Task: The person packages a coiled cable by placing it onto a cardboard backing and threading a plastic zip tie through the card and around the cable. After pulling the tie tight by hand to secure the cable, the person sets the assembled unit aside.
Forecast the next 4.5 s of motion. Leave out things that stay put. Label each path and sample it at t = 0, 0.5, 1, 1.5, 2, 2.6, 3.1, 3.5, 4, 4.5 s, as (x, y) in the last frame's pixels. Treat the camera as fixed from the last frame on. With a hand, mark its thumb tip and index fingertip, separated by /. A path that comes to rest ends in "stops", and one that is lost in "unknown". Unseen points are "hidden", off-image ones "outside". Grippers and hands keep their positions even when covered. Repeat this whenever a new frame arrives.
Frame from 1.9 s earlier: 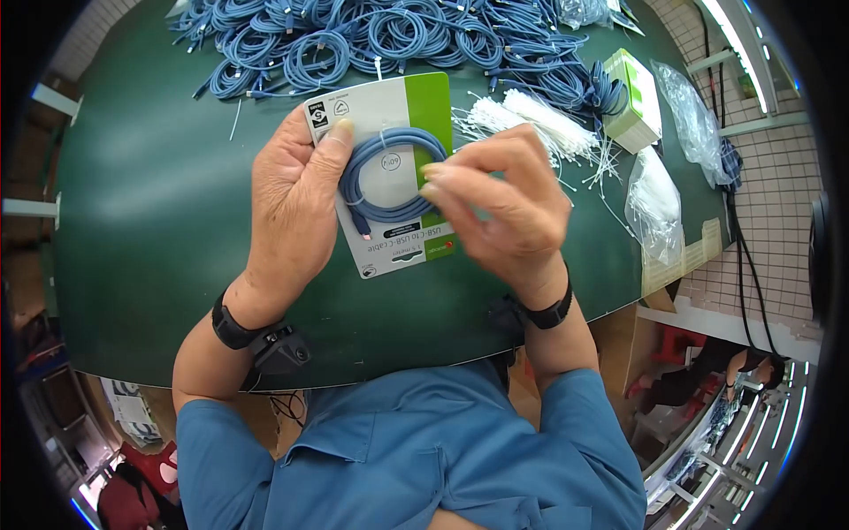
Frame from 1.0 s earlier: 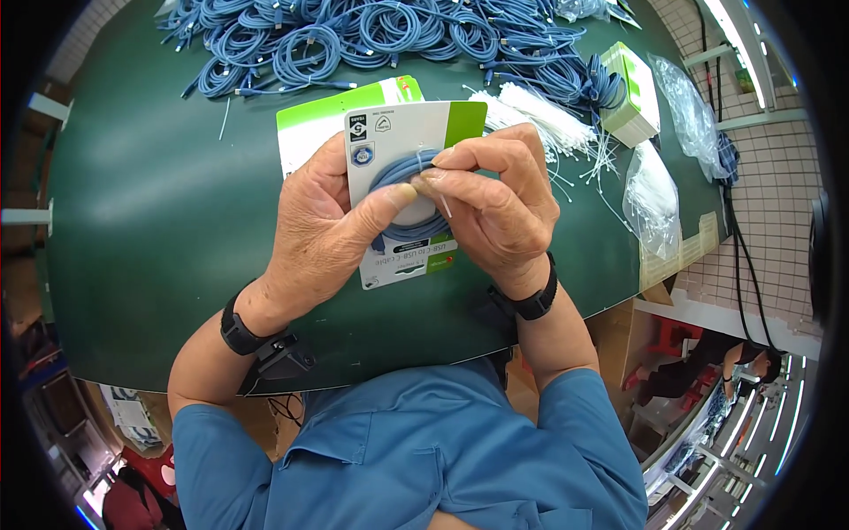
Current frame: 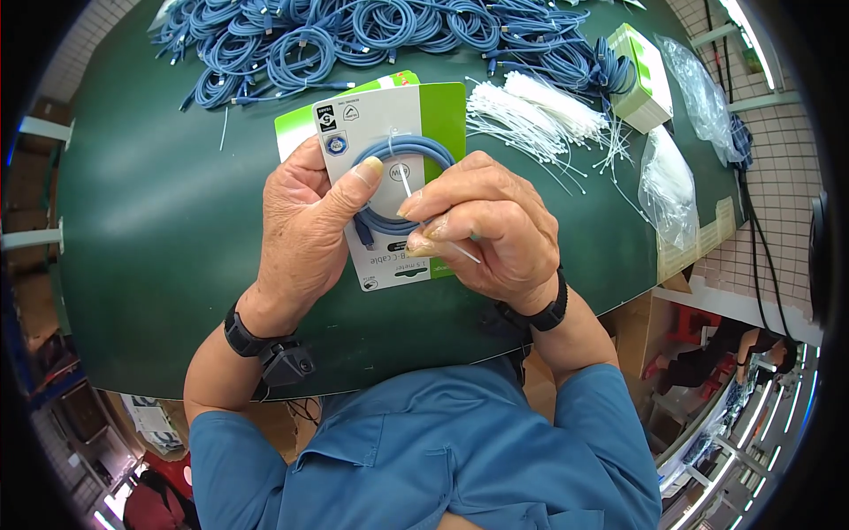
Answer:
green and white backing card: (394, 185) (415, 208) (411, 211) (411, 207) (412, 203) (412, 202) (410, 202) (403, 206) (432, 223) (430, 233)
coiled blue cable: (401, 184) (415, 204) (416, 208) (414, 206) (412, 203) (410, 206) (406, 206) (406, 211) (431, 231) (431, 242)
white zip tie: (417, 215) (450, 186) (439, 158) (427, 200) (426, 198) (426, 193) (424, 195) (420, 189) (440, 216) (429, 207)
left hand: (373, 164)/(376, 126) (393, 179)/(393, 130) (398, 177)/(398, 131) unknown
right hand: (395, 245)/(434, 226) (427, 198)/(463, 183) (434, 155)/(442, 138) (432, 191)/(429, 180) (430, 187)/(434, 174) (429, 171)/(431, 166) (429, 178)/(423, 169) (441, 174)/(427, 154) (452, 164)/(431, 162) (443, 137)/(441, 143)

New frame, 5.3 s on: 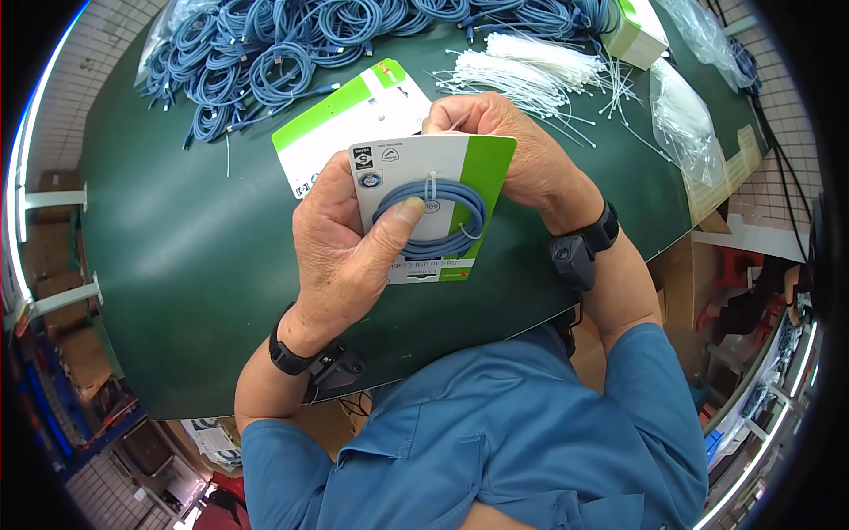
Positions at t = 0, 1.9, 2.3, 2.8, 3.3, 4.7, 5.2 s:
green and white backing card: (428, 208) (395, 140) (394, 149) (133, 175) (118, 188) stops
coiled blue cable: (430, 217) (390, 126) (392, 139) (126, 173) (113, 192) stops
coiled blue cable: hidden hidden hidden hidden hidden (392, 163) (336, 114)
left hand: (418, 204)/(398, 150) (423, 163)/(389, 121) (420, 225)/(420, 198) (154, 193)/(160, 183) (177, 150)/(179, 145) (403, 165)/(402, 136) (329, 104)/(333, 77)
right hand: (427, 155)/(438, 157) (450, 110)/(424, 106) (460, 108)/(429, 106) (428, 119)/(401, 132) (409, 154)/(392, 166) (405, 159)/(410, 217) (435, 130)/(427, 185)

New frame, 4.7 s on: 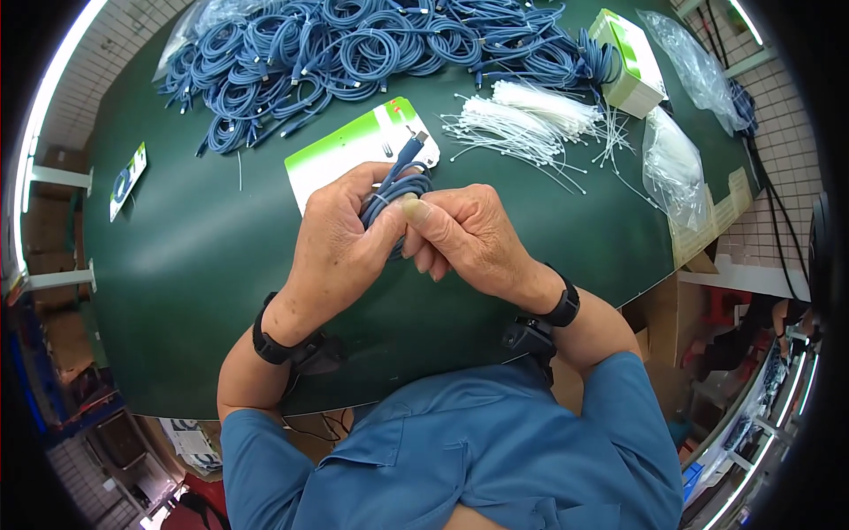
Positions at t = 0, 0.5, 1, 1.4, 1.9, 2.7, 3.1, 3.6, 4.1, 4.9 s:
coiled blue cable: (395, 201) (350, 151) (375, 122) (359, 125) (382, 129) (402, 144) (416, 140) (431, 128) (376, 197) (406, 234)
left hand: (405, 204)/(406, 176) (345, 142)/(349, 113) (353, 153)/(358, 115) (337, 166)/(342, 145) (358, 161)/(363, 133) (407, 200)/(425, 156) (401, 199)/(436, 173) (397, 172)/(430, 154) (306, 162)/(353, 135) (400, 224)/(415, 207)
right hand: (409, 202)/(407, 252) (437, 177)/(425, 224) (420, 186)/(409, 220) (375, 251)/(360, 266) (373, 263)/(370, 286) (429, 175)/(410, 222) (470, 133)/(432, 138) (492, 131)/(450, 119) (417, 166)/(379, 171) (412, 238)/(433, 253)

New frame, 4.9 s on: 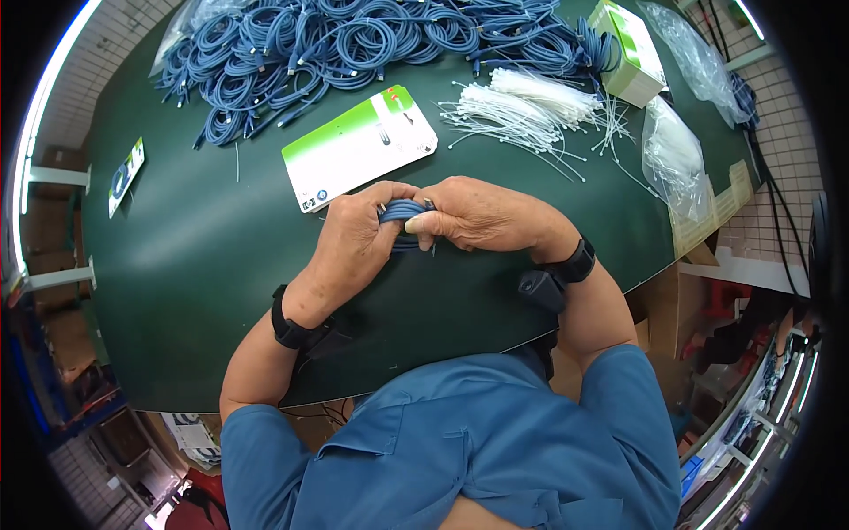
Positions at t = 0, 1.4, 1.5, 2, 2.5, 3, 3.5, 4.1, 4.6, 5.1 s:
coiled blue cable: (405, 223) (390, 137) (387, 136) (370, 104) (391, 147) (431, 188) (418, 191) (446, 119) (484, 88) (410, 160)
green and white backing card: hidden hidden hidden hidden hidden hidden hidden (369, 134) (352, 127) (405, 214)
left hand: (399, 213)/(413, 195) (391, 148)/(404, 109) (388, 144)/(404, 120) (345, 114)/(355, 95) (372, 157)/(384, 156) (408, 237)/(427, 231) (410, 239)/(429, 224) (356, 191)/(337, 125) (294, 146)/(308, 121) (393, 231)/(396, 218)
right hand: (410, 226)/(431, 241) (396, 116)/(396, 91) (404, 108)/(395, 87) (396, 102)/(390, 73) (384, 191)/(380, 133) (459, 248)/(441, 216) (442, 231)/(433, 218) (462, 161)/(454, 143) (486, 138)/(486, 113) (420, 206)/(417, 188)

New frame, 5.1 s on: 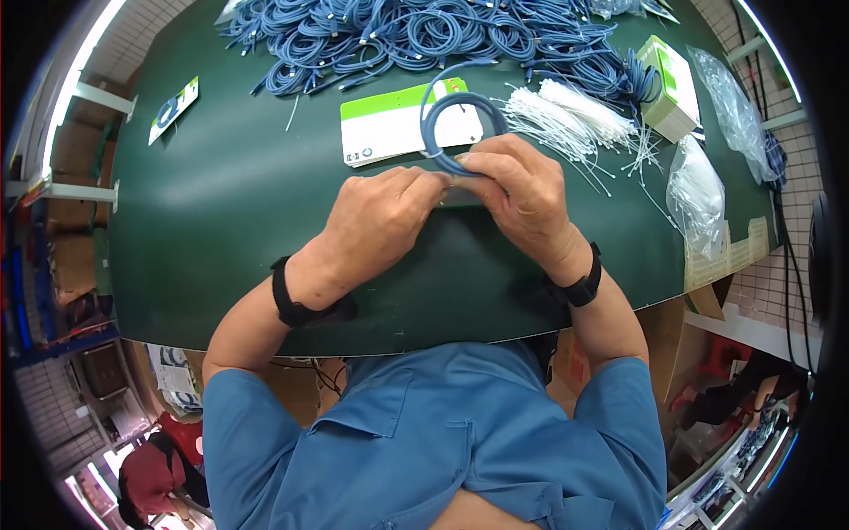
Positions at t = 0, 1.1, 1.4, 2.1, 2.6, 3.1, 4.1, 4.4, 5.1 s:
coiled blue cable: (463, 134) (466, 165) (470, 167) (467, 168) (470, 164) (464, 160) (466, 151) (465, 162) (470, 171)
green and white backing card: (448, 182) (417, 225) (424, 226) (423, 225) (429, 226) (427, 222) (418, 212) (430, 230) (432, 236)
thin white zip tie piece: (292, 113) (292, 113) (292, 113) (309, 115) (264, 106) (281, 112) (209, 88) (174, 79) hidden
thin white zip tie piece: hidden (383, 205) (287, 112) (300, 125) (308, 134) (308, 134) (211, 95) (166, 81) hidden
left hand: (434, 196)/(439, 185) (367, 203)/(362, 198) (279, 116)/(275, 117) (301, 122)/(290, 127) (259, 117)/(254, 123) (294, 124)/(286, 108) (280, 133)/(274, 132) (176, 97)/(170, 106) unknown
right hand: (463, 178)/(465, 158) (472, 204)/(467, 194) (469, 210)/(471, 197) (468, 206)/(468, 190) (466, 203)/(469, 189) (464, 200)/(468, 183) (466, 192)/(471, 180) (464, 203)/(471, 193) (468, 210)/(475, 201)

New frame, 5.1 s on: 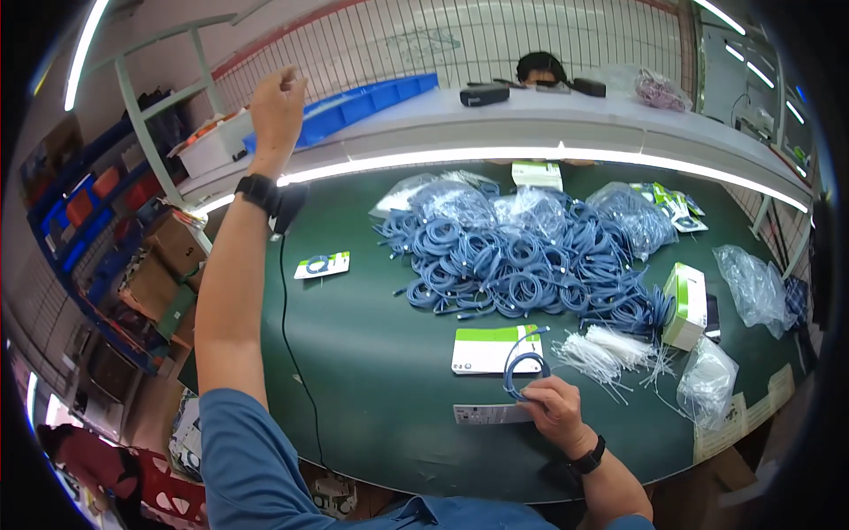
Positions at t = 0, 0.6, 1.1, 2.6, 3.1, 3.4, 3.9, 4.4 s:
coiled blue cable: (527, 376) (526, 364) (520, 380) (504, 370) (506, 372) (507, 374) (507, 373) (489, 354)
green and white backing card: (495, 413) (496, 398) (507, 384) (499, 383) (503, 383) (504, 383) (502, 379) (496, 361)
left hand: (302, 79)/(291, 70) (499, 438)/(503, 438) (490, 382)/(507, 387) (502, 366)/(505, 367) (504, 365)/(510, 373) (507, 365)/(510, 374) (504, 371)/(504, 370) (487, 353)/(486, 348)
right hand: (521, 401)/(526, 394) (519, 390)/(524, 380) (522, 406)/(520, 397) (505, 399)/(506, 382) (512, 399)/(511, 387) (514, 401)/(513, 391) (511, 401)/(509, 389) (555, 367)/(556, 354)

